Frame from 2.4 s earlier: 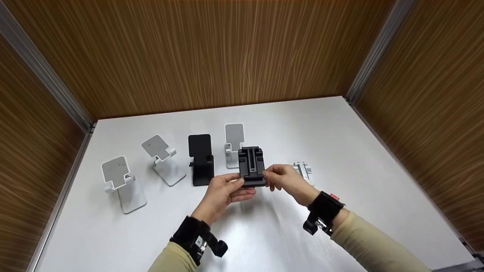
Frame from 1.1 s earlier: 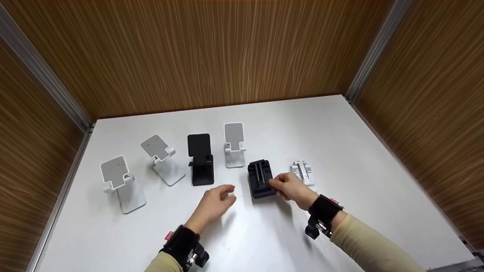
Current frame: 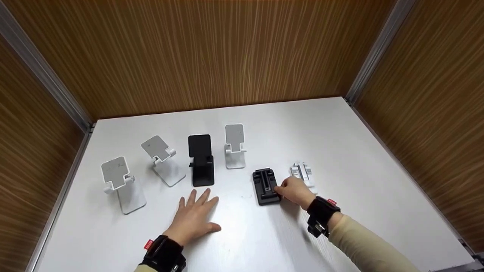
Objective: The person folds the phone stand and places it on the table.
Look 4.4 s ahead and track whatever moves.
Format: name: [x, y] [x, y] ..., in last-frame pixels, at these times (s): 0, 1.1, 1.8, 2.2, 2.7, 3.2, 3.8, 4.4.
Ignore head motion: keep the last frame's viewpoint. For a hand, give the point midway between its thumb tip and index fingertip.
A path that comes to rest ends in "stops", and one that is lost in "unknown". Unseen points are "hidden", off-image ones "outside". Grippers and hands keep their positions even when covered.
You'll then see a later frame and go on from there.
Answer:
white phone stand: [235, 147] [235, 147] [235, 147] [235, 147] [240, 146] [246, 145] [247, 149] [247, 151]
right hand: [281, 190] [279, 166] [258, 153] [250, 153] [250, 157] [248, 156] [253, 157] [258, 156]

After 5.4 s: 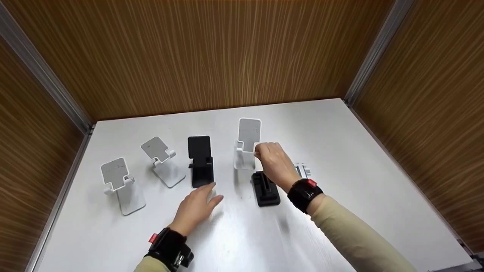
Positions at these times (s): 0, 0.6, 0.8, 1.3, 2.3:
white phone stand: [247, 144] [244, 152] [244, 154] [243, 156] [250, 161]
left hand: [223, 187] [236, 168] [240, 171] [242, 175] [247, 181]
right hand: [261, 152] [259, 158] [259, 160] [258, 162] [264, 158]

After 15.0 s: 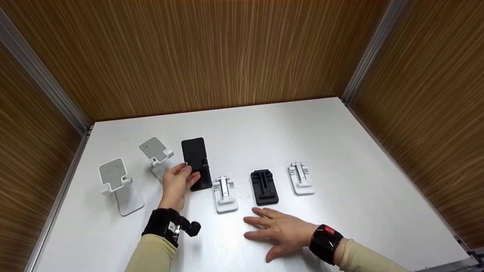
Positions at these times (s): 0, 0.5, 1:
black phone stand: [197, 163] [198, 161] [209, 156]
left hand: [193, 165] [196, 160] [206, 156]
right hand: [260, 246] [258, 242] [256, 197]

